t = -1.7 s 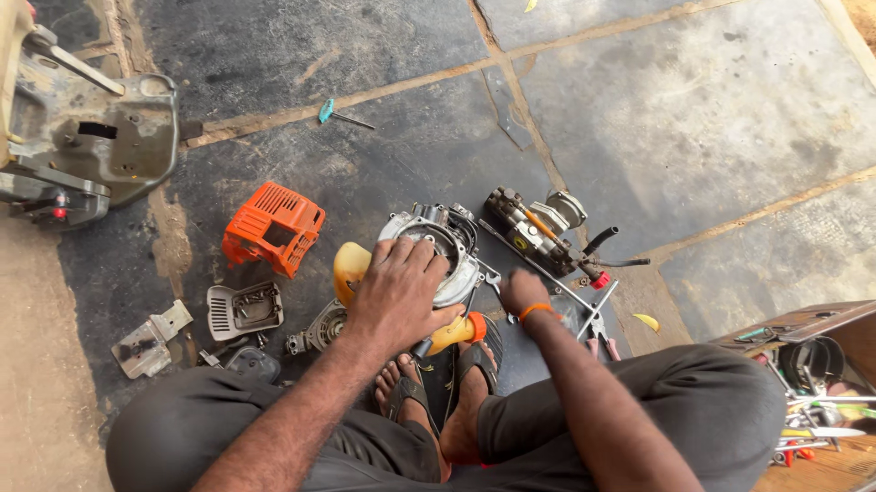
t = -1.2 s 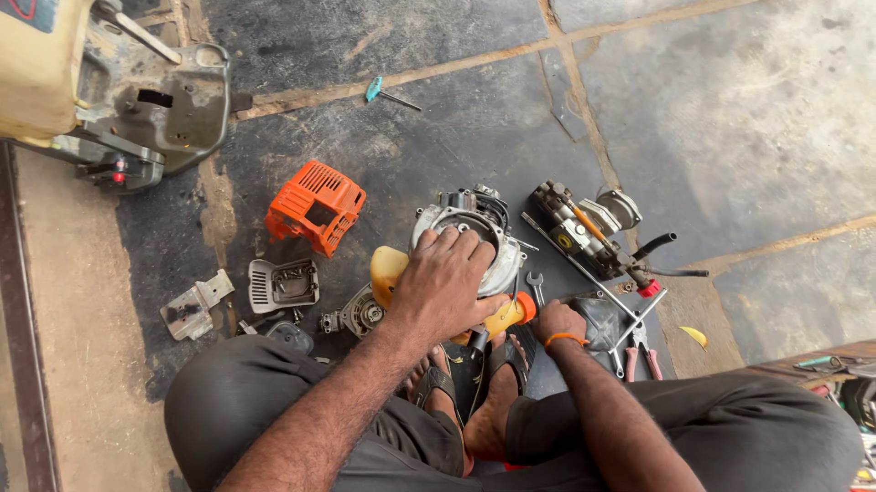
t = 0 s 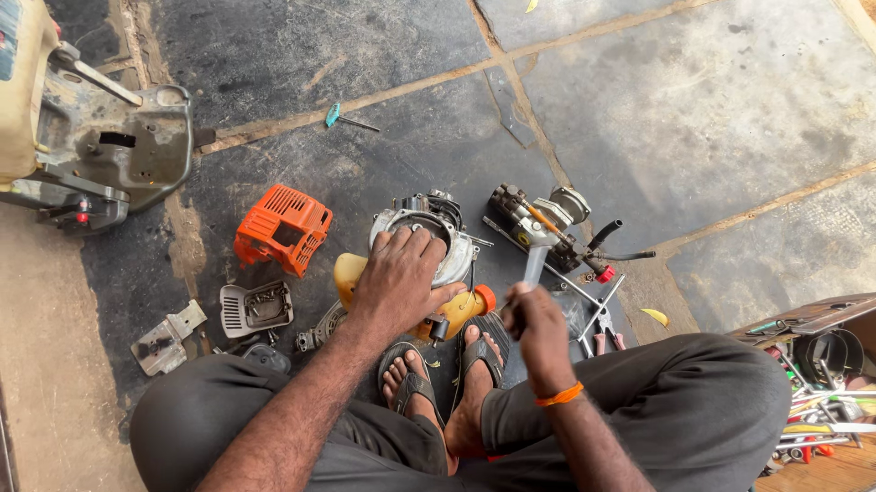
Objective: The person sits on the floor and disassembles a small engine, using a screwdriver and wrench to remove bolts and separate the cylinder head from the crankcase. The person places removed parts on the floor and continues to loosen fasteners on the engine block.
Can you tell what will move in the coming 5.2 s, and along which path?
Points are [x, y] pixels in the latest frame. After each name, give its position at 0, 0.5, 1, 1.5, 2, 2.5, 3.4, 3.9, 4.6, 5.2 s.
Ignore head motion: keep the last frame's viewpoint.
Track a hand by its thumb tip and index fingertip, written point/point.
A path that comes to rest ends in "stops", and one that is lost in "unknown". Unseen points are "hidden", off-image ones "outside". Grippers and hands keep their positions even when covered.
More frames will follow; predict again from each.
small engine block with yellow fuel tank: [418, 271] [419, 267] [418, 269] [417, 269] [421, 263] [412, 263] [397, 256] stops
silver open-ended wrench: [532, 271] [553, 287] [515, 282] [484, 267] [506, 239] [476, 173] [260, 92] [331, 173] [244, 147] [411, 166]
ring-shaped metal flywheel housing: [423, 247] [423, 245] [424, 246] [421, 246] [427, 236] [421, 241] [401, 238] [403, 237] [405, 238] [410, 238]
left hand: [461, 292]/[435, 255] [460, 290]/[437, 254] [462, 291]/[436, 257] [464, 292]/[437, 254] [452, 289]/[427, 254] [454, 296]/[429, 268] [423, 275]/[419, 266] [424, 275]/[417, 260] [420, 281]/[412, 266] [442, 256]/[401, 230]
right hand: [526, 286]/[510, 301] [545, 288]/[528, 293] [520, 291]/[507, 301] [506, 292]/[494, 309] [514, 264]/[496, 273] [502, 191]/[504, 206] [364, 104]/[375, 102] [403, 163]/[416, 150] [354, 165]/[374, 158] [449, 173]/[457, 183]

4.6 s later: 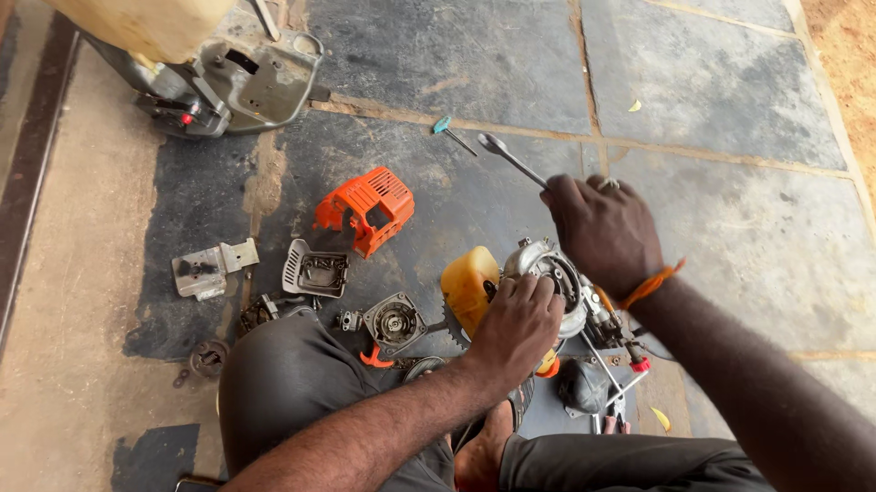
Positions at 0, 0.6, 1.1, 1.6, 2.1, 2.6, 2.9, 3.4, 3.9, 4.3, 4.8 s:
silver open-ended wrench: [524, 168] [596, 230] [568, 260] [583, 257] [657, 271] [652, 260] [614, 213] [548, 208] [551, 218] [615, 247] [612, 322]
ring-shaped metal flywheel housing: [546, 283] [552, 285] [543, 288] [548, 283] [619, 273] [622, 249] [587, 209] [524, 210] [510, 219] stops
left hand: [536, 324]/[537, 308] [573, 312]/[537, 272] [522, 270]/[497, 255] [505, 249]/[486, 242] [498, 270]/[491, 259] [496, 279]/[490, 261] [497, 280]/[493, 256] [489, 299]/[487, 275] [495, 289]/[493, 261] stops
right hand: [544, 206]/[558, 207] [592, 239]/[586, 249] [561, 274]/[568, 272] [573, 272]/[575, 271] [647, 280]/[638, 279] [640, 253]/[635, 259] [602, 207]/[600, 215] [538, 209]/[540, 216] [552, 218]/[541, 220] [614, 256]/[610, 259] [605, 331]/[600, 348]

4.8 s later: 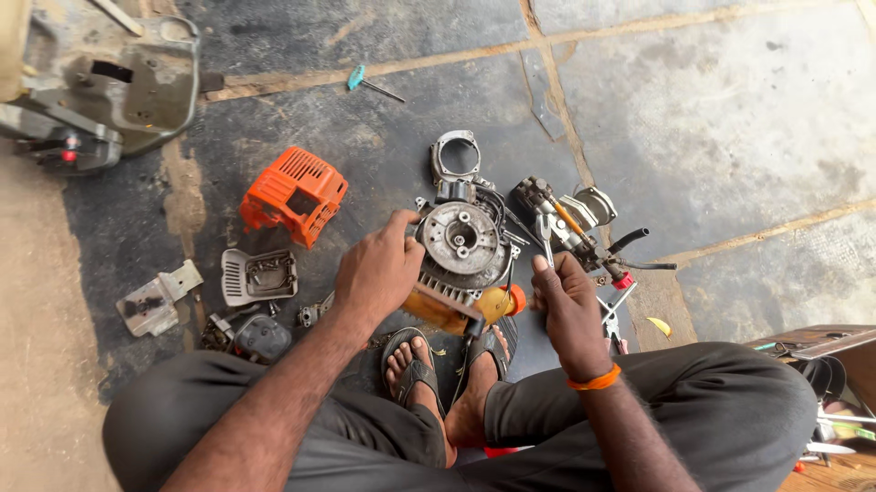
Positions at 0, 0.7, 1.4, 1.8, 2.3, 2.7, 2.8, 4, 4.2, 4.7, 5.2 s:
silver open-ended wrench: [547, 250] [472, 304] [466, 300] [464, 299] [483, 298] [529, 265] [523, 264] [525, 321] [535, 298] [575, 257] [520, 274]
left hand: [410, 241]/[409, 217] [341, 233]/[344, 226] [316, 330]/[311, 324] [319, 259]/[301, 260] [410, 242]/[377, 212] [406, 244]/[359, 236] [409, 244]/[349, 241] [414, 239]/[381, 197] stops
right hand: [541, 263]/[540, 281] [452, 315]/[466, 291] [445, 312]/[460, 291] [446, 310]/[459, 295] [468, 308]/[472, 299] [523, 268]/[513, 273] [515, 269]/[508, 274] [517, 306]/[512, 321] [532, 294]/[526, 300] [570, 265]/[565, 251] [522, 290]/[522, 273]

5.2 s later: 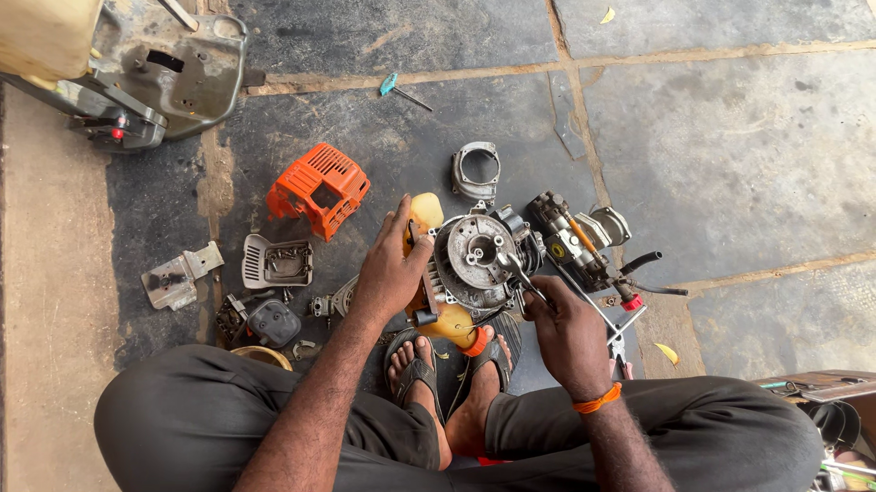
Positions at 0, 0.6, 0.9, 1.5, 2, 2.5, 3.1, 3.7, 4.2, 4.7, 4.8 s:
silver open-ended wrench: [528, 283] [541, 274] [516, 252] [498, 248] [516, 243] [530, 255] [540, 278] [528, 286] [530, 286] [529, 284] [540, 279]
right hand: [528, 298]/[531, 282] [535, 288]/[538, 278] [509, 264]/[513, 244] [504, 269]/[501, 242] [518, 260]/[520, 240] [533, 278]/[538, 260] [540, 295]/[545, 278] [530, 305]/[533, 291] [538, 306]/[541, 289] [538, 301]/[539, 283] [544, 298]/[545, 287]

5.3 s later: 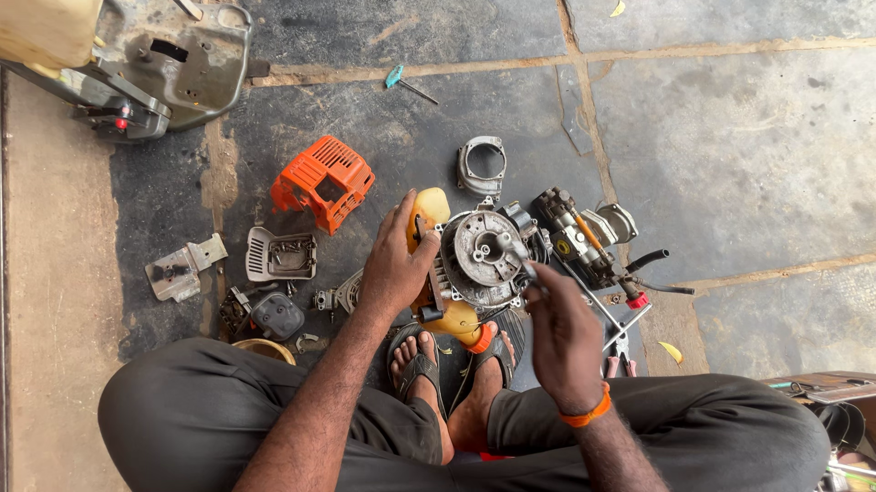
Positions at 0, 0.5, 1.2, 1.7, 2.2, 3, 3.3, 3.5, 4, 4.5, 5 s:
silver open-ended wrench: [528, 271] [525, 280] [534, 266] [506, 281] [507, 275] [547, 305] [695, 312] [548, 285] [579, 286] [564, 235] [569, 230]
right hand: [529, 295]/[530, 267] [526, 310]/[530, 300] [525, 299]/[524, 294] [503, 310]/[517, 315] [512, 306]/[519, 305] [550, 314]/[550, 290] [643, 323]/[619, 319] [537, 313]/[540, 326] [556, 309]/[547, 315] [570, 265]/[563, 270] [563, 264]/[550, 285]

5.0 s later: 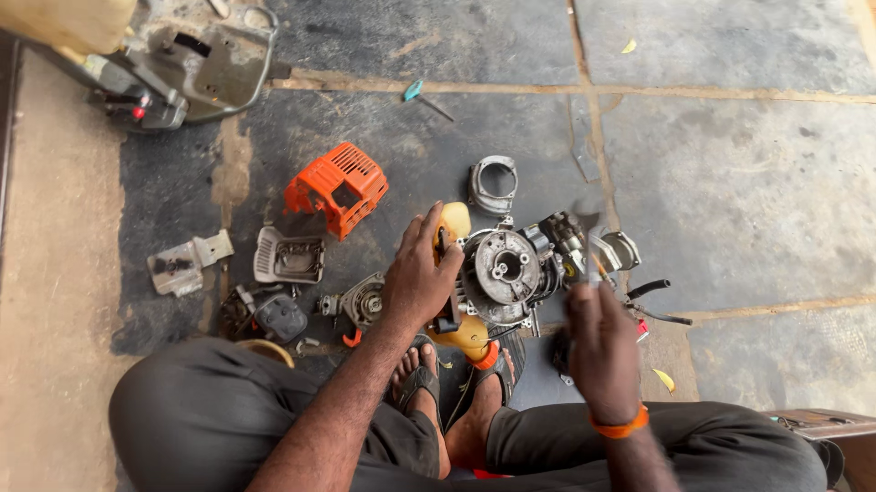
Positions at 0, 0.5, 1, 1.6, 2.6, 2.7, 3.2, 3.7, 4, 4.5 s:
silver open-ended wrench: [590, 260] [631, 266] [695, 300] [675, 373] [567, 315] [560, 311] [540, 329] [553, 325] [693, 349] [599, 263]
left hand: [454, 250]/[429, 206] [455, 250]/[431, 204] [453, 250]/[430, 207] [454, 248]/[431, 206] [462, 250]/[419, 214] [463, 249]/[417, 212] [464, 248]/[419, 211] [461, 250]/[419, 211] [456, 254]/[400, 236] [462, 254]/[421, 245]
right hand: [582, 292]/[567, 311] [608, 311]/[597, 317] [660, 335]/[631, 334] [618, 352]/[602, 340] [585, 331]/[577, 333] [543, 343]/[546, 357] [550, 358]/[541, 352] [558, 355]/[556, 359] [615, 349]/[614, 331] [580, 255]/[563, 260]

